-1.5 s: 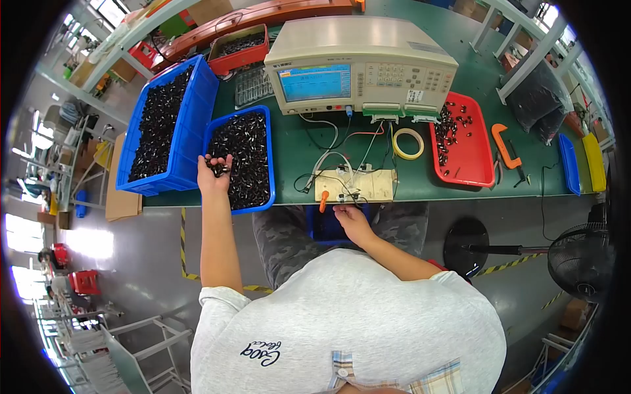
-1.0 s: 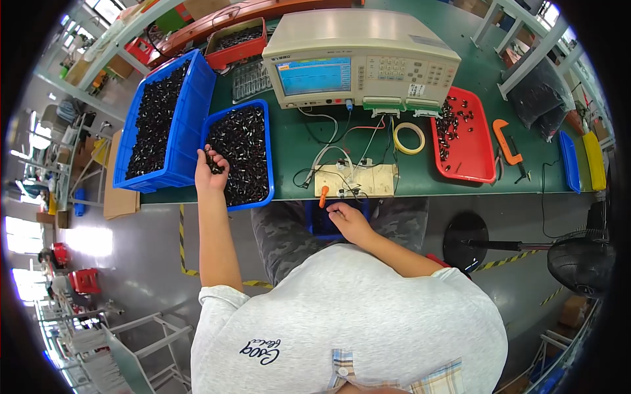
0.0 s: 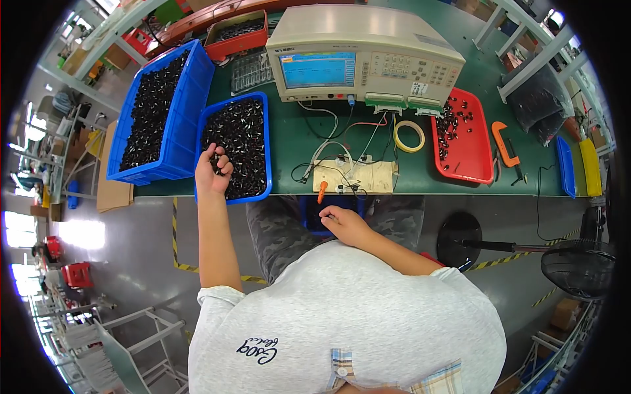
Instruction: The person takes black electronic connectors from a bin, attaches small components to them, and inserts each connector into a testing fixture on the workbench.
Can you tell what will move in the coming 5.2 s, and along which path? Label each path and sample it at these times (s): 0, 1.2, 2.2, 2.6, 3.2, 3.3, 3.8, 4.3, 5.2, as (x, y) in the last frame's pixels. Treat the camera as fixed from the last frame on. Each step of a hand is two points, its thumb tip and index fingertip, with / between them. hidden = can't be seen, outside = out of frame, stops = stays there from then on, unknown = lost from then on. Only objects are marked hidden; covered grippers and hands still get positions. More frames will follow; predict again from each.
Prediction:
handful of black connectors: (216, 164) (225, 170) hidden hidden hidden hidden (306, 234) (306, 233) (305, 243)
small black connector: hidden hidden hidden (329, 211) (337, 222) (336, 220) (340, 192) stops
left hand: (212, 147)/(217, 141) (220, 147)/(229, 142) (314, 200)/(328, 207) (321, 204)/(325, 215) (334, 220)/(333, 226) (332, 216)/(332, 224) (305, 210)/(309, 221) (303, 207)/(313, 220) (302, 225)/(306, 227)
right hand: (324, 221)/(324, 217) (323, 223)/(324, 219) (328, 206)/(323, 201) (337, 215)/(327, 191) (339, 226)/(326, 210) (338, 224)/(327, 215) (342, 196)/(336, 201) stops

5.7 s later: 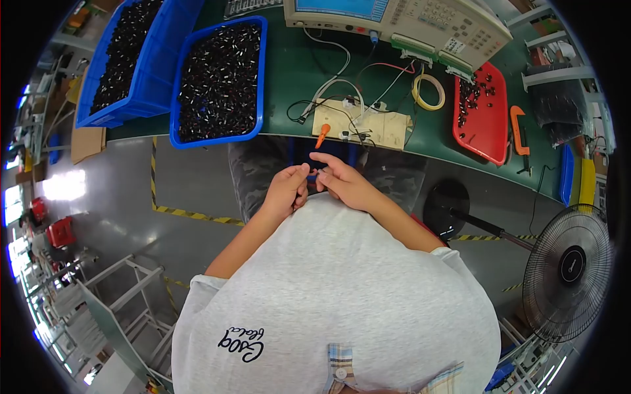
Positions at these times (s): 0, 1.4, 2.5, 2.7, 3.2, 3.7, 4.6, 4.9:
handful of black connectors: (296, 201) (298, 192) (299, 192) (295, 192) (300, 188) hidden hidden hidden
small black connector: (314, 172) (346, 139) (345, 138) (341, 151) hidden hidden hidden hidden
left hand: (305, 165)/(312, 175) (302, 164)/(307, 171) (307, 166)/(316, 172) (300, 162)/(309, 169) (301, 150)/(314, 163) (305, 152)/(315, 167) (313, 158)/(317, 170) (317, 160)/(321, 174)
right hand: (321, 176)/(313, 159) (346, 148)/(339, 151) (345, 147)/(336, 149) (338, 155)/(334, 149) (319, 177)/(320, 149) (319, 179)/(321, 145) (320, 182)/(322, 154) (322, 178)/(319, 160)

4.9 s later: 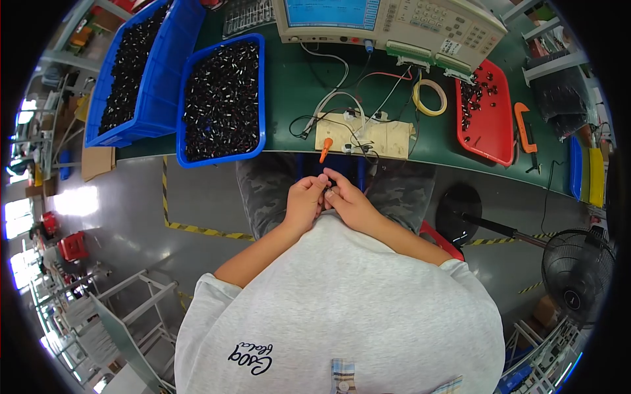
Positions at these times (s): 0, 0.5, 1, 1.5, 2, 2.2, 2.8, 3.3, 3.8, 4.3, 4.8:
handful of black connectors: hidden (308, 204) (307, 207) (309, 212) (306, 221) (305, 222) hidden hidden hidden hidden hidden
small black connector: (328, 184) (348, 152) (348, 152) (348, 151) (344, 173) hidden hidden hidden hidden hidden hidden
small black connector: hidden hidden hidden hidden hidden hidden (330, 206) (332, 214) (332, 203) (334, 193) (337, 195)
left hand: (321, 174)/(326, 188) (307, 174)/(318, 185) (317, 195)/(320, 188) (316, 185)/(322, 187) (313, 199)/(323, 199) (307, 196)/(318, 197) (321, 190)/(325, 211) (321, 206)/(323, 211) (325, 200)/(326, 198) (322, 192)/(326, 195) (328, 188)/(333, 188)
right hand: (327, 192)/(324, 174) (348, 162)/(339, 162) (349, 160)/(339, 162) (350, 160)/(340, 162) (337, 177)/(337, 168) (339, 179)/(342, 167) (326, 218)/(324, 208) (333, 227)/(332, 213) (336, 214)/(335, 202) (346, 200)/(337, 178) (346, 204)/(336, 181)

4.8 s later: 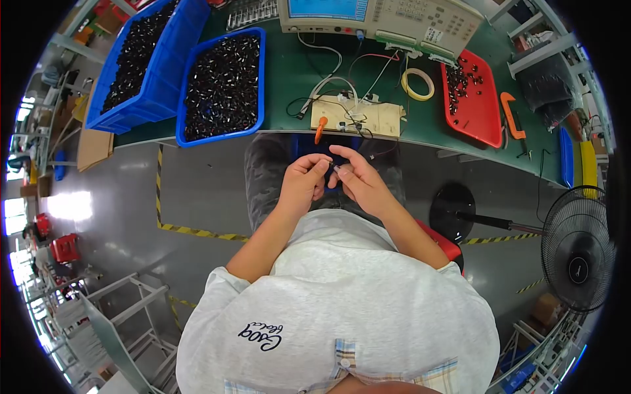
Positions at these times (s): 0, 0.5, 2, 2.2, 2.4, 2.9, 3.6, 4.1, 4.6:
small black connector: (333, 165) (330, 170) (343, 131) (343, 131) (340, 147) hidden hidden hidden hidden
small black connector: hidden hidden hidden hidden hidden hidden (326, 174) (326, 173) (343, 130)
left hand: (324, 160)/(329, 161) (322, 164)/(326, 164) (307, 177)/(310, 177) (307, 176)/(313, 176) (304, 173)/(317, 175) (314, 170)/(326, 175) (319, 163)/(317, 176) (318, 163)/(321, 173) (304, 168)/(311, 177)
right hand: (342, 172)/(332, 152) (333, 176)/(328, 157) (347, 135)/(337, 138) (346, 139)/(336, 140) (334, 153)/(336, 144) (321, 183)/(319, 181) (333, 178)/(325, 160) (333, 179)/(328, 163) (344, 136)/(337, 137)

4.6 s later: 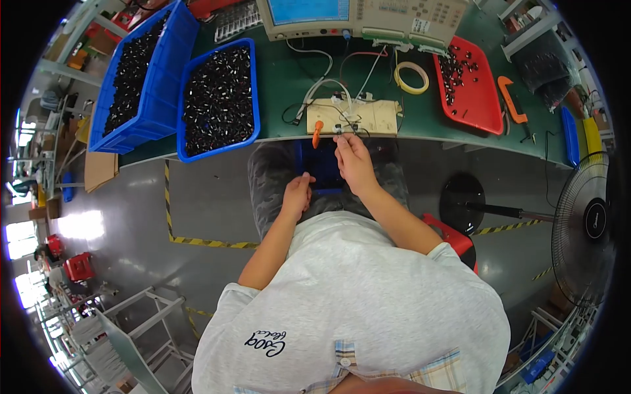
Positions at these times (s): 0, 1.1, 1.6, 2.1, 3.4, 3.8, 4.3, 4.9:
small black connector: (339, 132) (343, 149) hidden hidden hidden hidden hidden hidden
small black connector: hidden hidden hidden (325, 181) (337, 131) (337, 131) (338, 131) (338, 161)
right hand: (340, 138)/(334, 140) (335, 148)/(338, 140) (316, 205)/(315, 197) (323, 184)/(324, 178) (336, 137)/(330, 141) (341, 137)/(333, 141) (342, 136)/(333, 140) (332, 167)/(337, 154)

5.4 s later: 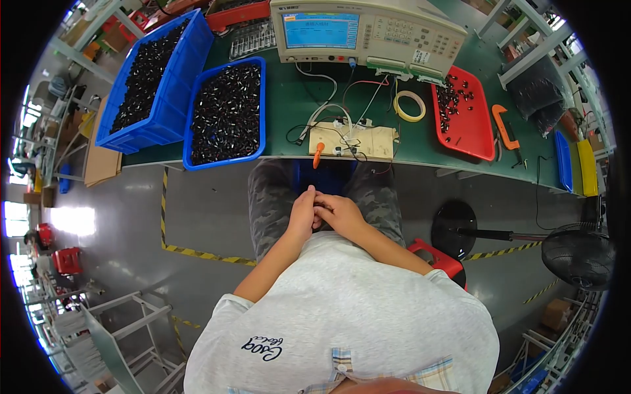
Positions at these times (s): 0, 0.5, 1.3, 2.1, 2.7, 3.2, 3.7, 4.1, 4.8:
small black connector: hidden (321, 196) (324, 198) (338, 154) (338, 153) (338, 152) (338, 153) (338, 153) hidden
left hand: (311, 187)/(321, 197) (314, 190)/(316, 203) (316, 191)/(322, 194) (295, 189)/(303, 193) stops
right hand: (316, 210)/(313, 204) (323, 204)/(323, 189) (324, 200)/(314, 191) (339, 160)/(332, 163) stops

